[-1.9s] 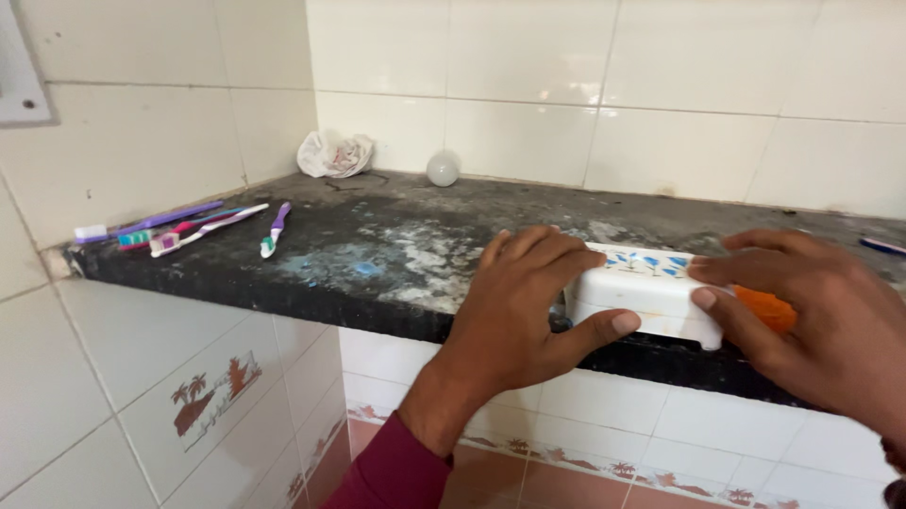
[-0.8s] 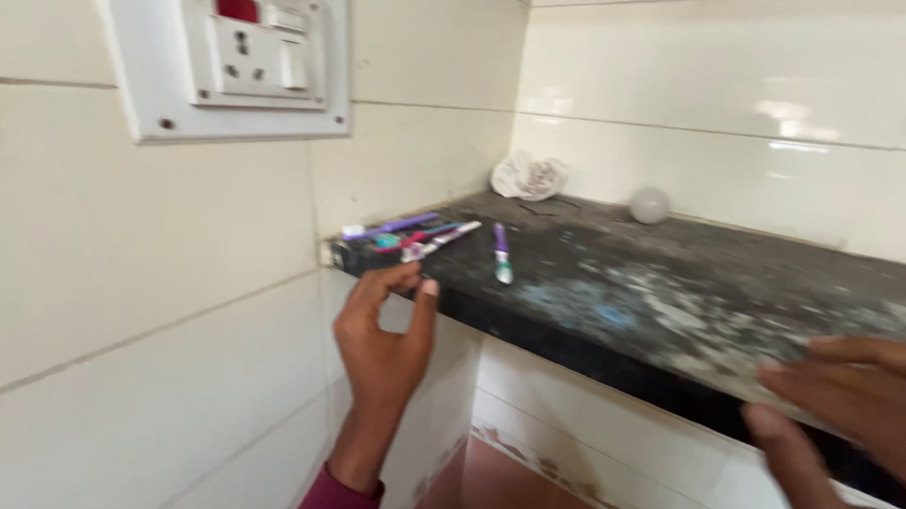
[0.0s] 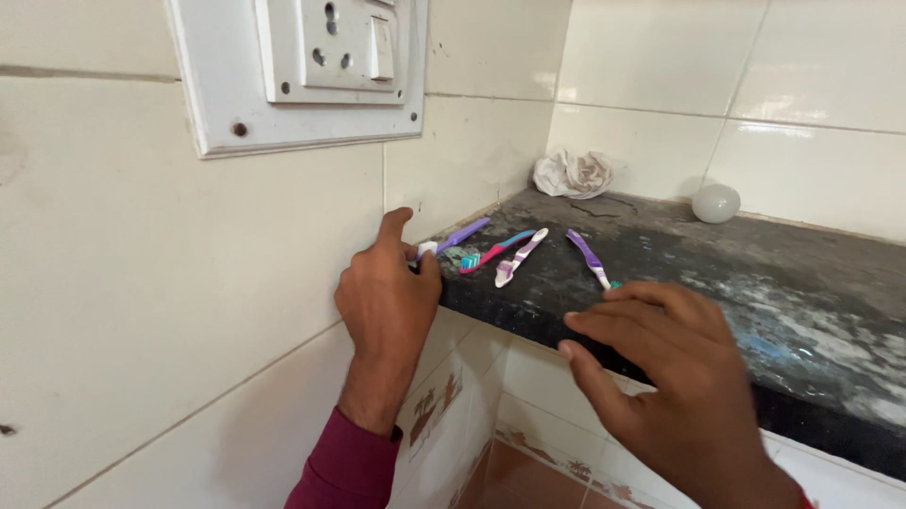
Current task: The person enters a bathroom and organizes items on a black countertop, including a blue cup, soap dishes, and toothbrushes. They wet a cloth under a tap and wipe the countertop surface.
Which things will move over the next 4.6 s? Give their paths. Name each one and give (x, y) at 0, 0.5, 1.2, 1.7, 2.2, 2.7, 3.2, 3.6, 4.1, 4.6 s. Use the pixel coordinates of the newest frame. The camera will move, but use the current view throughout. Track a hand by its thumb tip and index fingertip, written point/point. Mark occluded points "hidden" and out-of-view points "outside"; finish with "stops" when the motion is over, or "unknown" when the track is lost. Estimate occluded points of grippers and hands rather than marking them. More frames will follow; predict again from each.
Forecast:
purple toothbrush with white bristles: (453, 238) (451, 234) (501, 214) stops
pink and blue toothbrush: (495, 250) (495, 250) (495, 250) (519, 240) (480, 242) (472, 241) stops
white and mauve toothbrush: (522, 254) (522, 254) (522, 254) (522, 254) (522, 254) (522, 254) (522, 254) (541, 239) (472, 243) (472, 243)
left hand: (426, 255)/(406, 213) (419, 259)/(398, 221) (517, 257)/(496, 250) (484, 261)/(477, 265) (445, 262)/(434, 267) (440, 258)/(420, 247) (534, 251)/(501, 241) (519, 261)/(499, 265) (432, 269)/(421, 271) (438, 268)/(417, 275)
right hand: (572, 355)/(579, 326) (566, 349)/(570, 319) (546, 300)/(558, 280) (537, 297)/(551, 289) (539, 299)/(557, 283) (529, 295)/(545, 288) (516, 328)/(542, 281) (509, 331)/(533, 287) stops

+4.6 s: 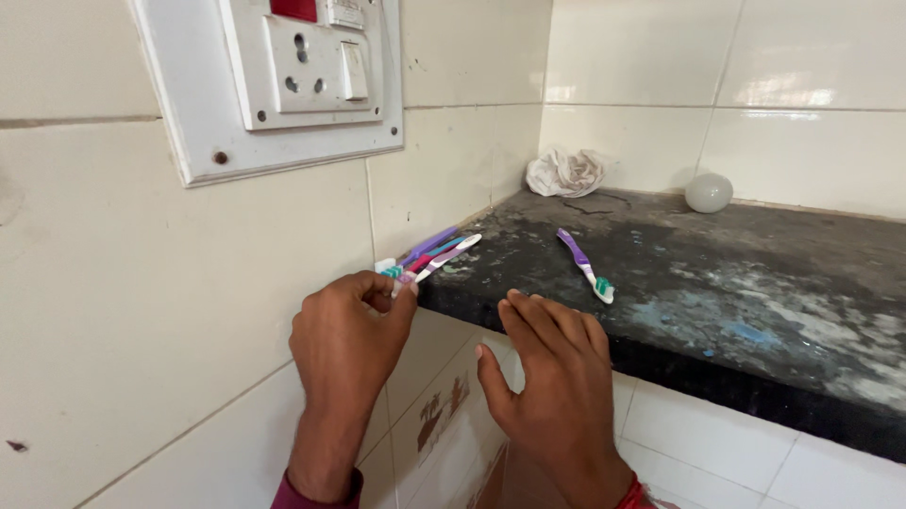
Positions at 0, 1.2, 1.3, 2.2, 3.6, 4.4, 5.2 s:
purple and white toothbrush with green bristles: (585, 264) (569, 247) (544, 250) (453, 259) (448, 266) stops
left hand: (410, 286)/(391, 294) (542, 260)/(529, 251) (507, 257)/(495, 252) (423, 271)/(408, 275) (565, 361)/(557, 326) (583, 373)/(568, 317) (579, 379)/(555, 335)
right hand: (485, 350)/(507, 306) (490, 361)/(499, 328) (491, 363)/(501, 333) (488, 358)/(500, 334) (719, 488)/(783, 455) outside/(790, 484) (644, 185)/(614, 189)

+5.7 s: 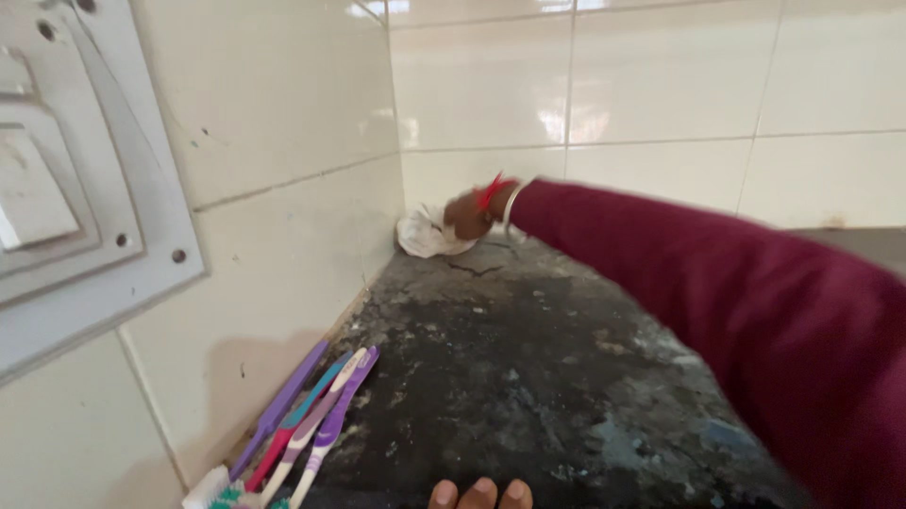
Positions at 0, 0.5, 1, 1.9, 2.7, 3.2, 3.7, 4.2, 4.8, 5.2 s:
white cloth: (429, 235) (572, 273) (625, 367) hidden hidden hidden hidden hidden hidden hidden
right hand: (463, 234)/(453, 228) (559, 144)/(543, 132) (582, 332)/(565, 318) outside unknown

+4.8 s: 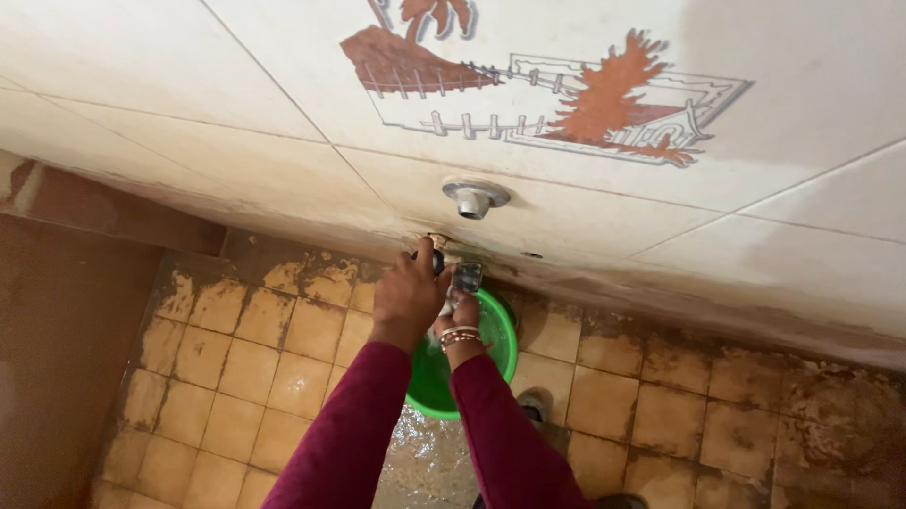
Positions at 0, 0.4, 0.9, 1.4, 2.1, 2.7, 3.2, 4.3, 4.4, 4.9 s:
white cloth: (447, 303) (449, 312) (452, 326) (633, 398) outside hidden hidden hidden hidden hidden
metal tap handle: (432, 260) (433, 262) (434, 269) (387, 306) hidden hidden hidden hidden hidden hidden
left hand: (453, 268)/(422, 239) (452, 271)/(424, 238) (441, 281)/(440, 246) (631, 376)/(642, 370) outside unknown
right hand: (469, 282)/(460, 275) (445, 273)/(425, 270) (470, 292)/(463, 299) (640, 412)/(661, 384) outside unknown

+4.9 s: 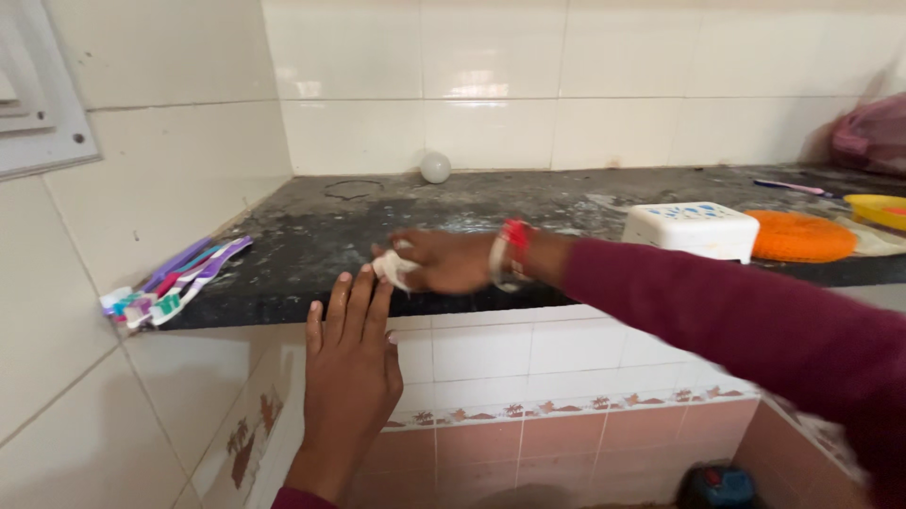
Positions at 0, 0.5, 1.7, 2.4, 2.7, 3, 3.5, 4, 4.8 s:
white cloth: (396, 267) (431, 249) (429, 214) (393, 202) (385, 247) (426, 222) (510, 233) (490, 252) (554, 241)
left hand: (387, 339)/(383, 279) (380, 345)/(390, 280) (365, 358)/(385, 282) (363, 365)/(381, 281) (364, 367)/(380, 281) (363, 367)/(381, 280) (369, 357)/(375, 278) (383, 360)/(358, 281) (382, 362)/(364, 279)
right hand: (404, 281)/(396, 258) (426, 258)/(420, 239) (419, 224)/(423, 212) (384, 204)/(388, 189) (405, 252)/(394, 238) (421, 228)/(422, 190) (509, 246)/(483, 232) (510, 253)/(483, 249) (579, 243)/(556, 243)

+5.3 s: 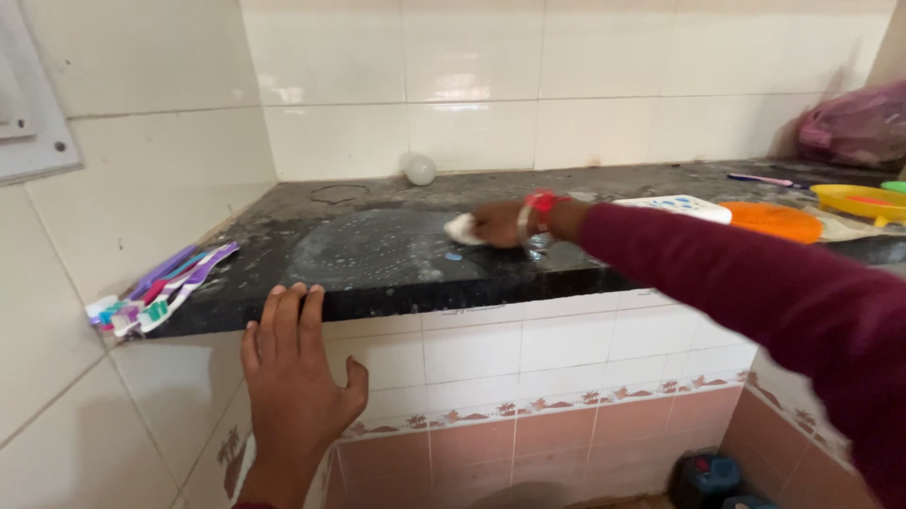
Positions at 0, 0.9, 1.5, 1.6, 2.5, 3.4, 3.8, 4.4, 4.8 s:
white cloth: (463, 229) (432, 288) (367, 273) (419, 274) (600, 293) (498, 414) (439, 436) (446, 447) (402, 437)
left hand: (347, 358)/(314, 289) (349, 355)/(329, 294) (331, 352)/(334, 303) (332, 355)/(335, 305) (333, 346)/(317, 297) (327, 342)/(319, 291) (331, 347)/(331, 297) (356, 359)/(335, 316) (404, 438)/(382, 423)
right hand: (466, 234)/(485, 249) (464, 285)/(400, 274) (383, 316)/(334, 275) (443, 318)/(386, 284) (595, 318)/(598, 266) (467, 412)/(484, 411) (421, 442)/(425, 425) (445, 423)/(429, 418) (406, 399)/(397, 432)

